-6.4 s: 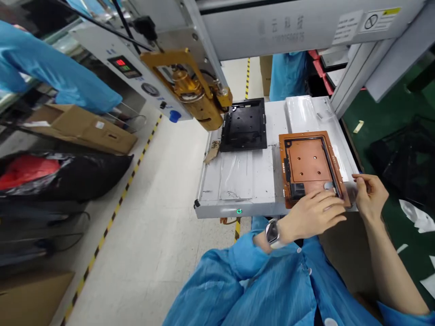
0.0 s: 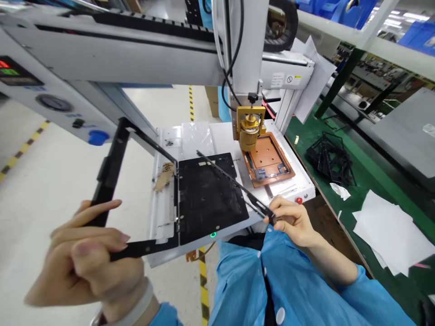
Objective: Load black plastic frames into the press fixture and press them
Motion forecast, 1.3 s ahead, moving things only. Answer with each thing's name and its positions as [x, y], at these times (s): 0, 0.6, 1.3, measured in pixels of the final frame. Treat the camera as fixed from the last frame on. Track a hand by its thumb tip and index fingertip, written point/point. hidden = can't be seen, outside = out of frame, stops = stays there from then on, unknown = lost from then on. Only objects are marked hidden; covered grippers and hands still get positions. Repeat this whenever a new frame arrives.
black plastic frame: [237, 187] [234, 175] [228, 162]
left hand: [88, 242]/[120, 251] [85, 240]/[124, 250] [62, 251]/[109, 259]
right hand: [271, 231]/[264, 222] [247, 224]/[238, 222] [243, 222]/[229, 222]

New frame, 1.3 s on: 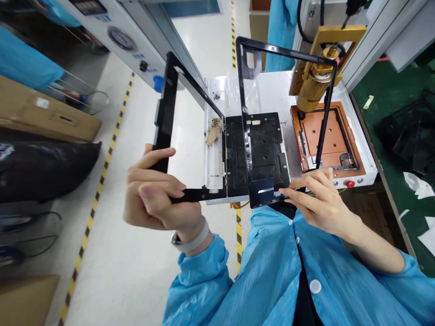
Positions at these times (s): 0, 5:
black plastic frame: [284, 122] [254, 150]
right hand: [290, 195]/[277, 192] [289, 181]/[284, 177]

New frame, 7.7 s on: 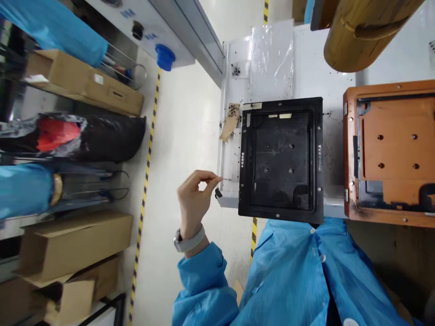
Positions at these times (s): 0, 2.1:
orange hinged fixture lid: [394, 152] [333, 116]
black plastic frame: [398, 152] [418, 170]

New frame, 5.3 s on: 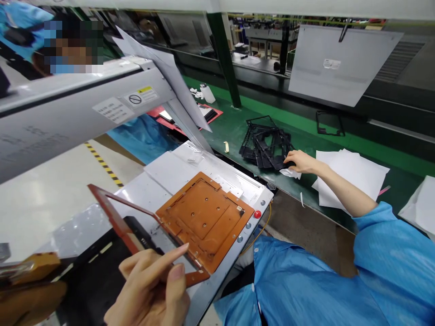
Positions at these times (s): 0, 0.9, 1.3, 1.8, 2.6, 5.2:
orange hinged fixture lid: [144, 234] [130, 243] [122, 252] [115, 257] [119, 253] hidden
black plastic frame: [273, 150] [257, 165] [223, 187] [216, 175] [215, 188] [204, 212]
left hand: [186, 256]/[177, 245] [172, 263]/[175, 257] [169, 269]/[170, 265] [150, 279]/[162, 272] [167, 267]/[174, 265] unknown
right hand: [289, 167]/[283, 165] [297, 170]/[294, 167] [277, 202]/[276, 197] [261, 216]/[242, 231] [258, 222]/[241, 235] [228, 234]/[222, 239]

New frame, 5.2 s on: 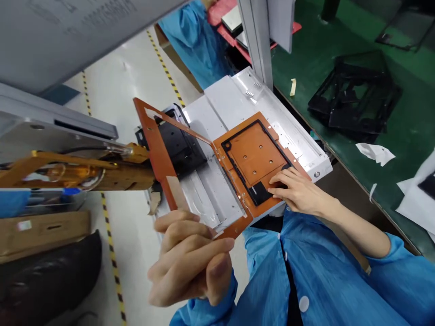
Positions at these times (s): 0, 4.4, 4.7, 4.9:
black plastic frame: [257, 161] [237, 163] stops

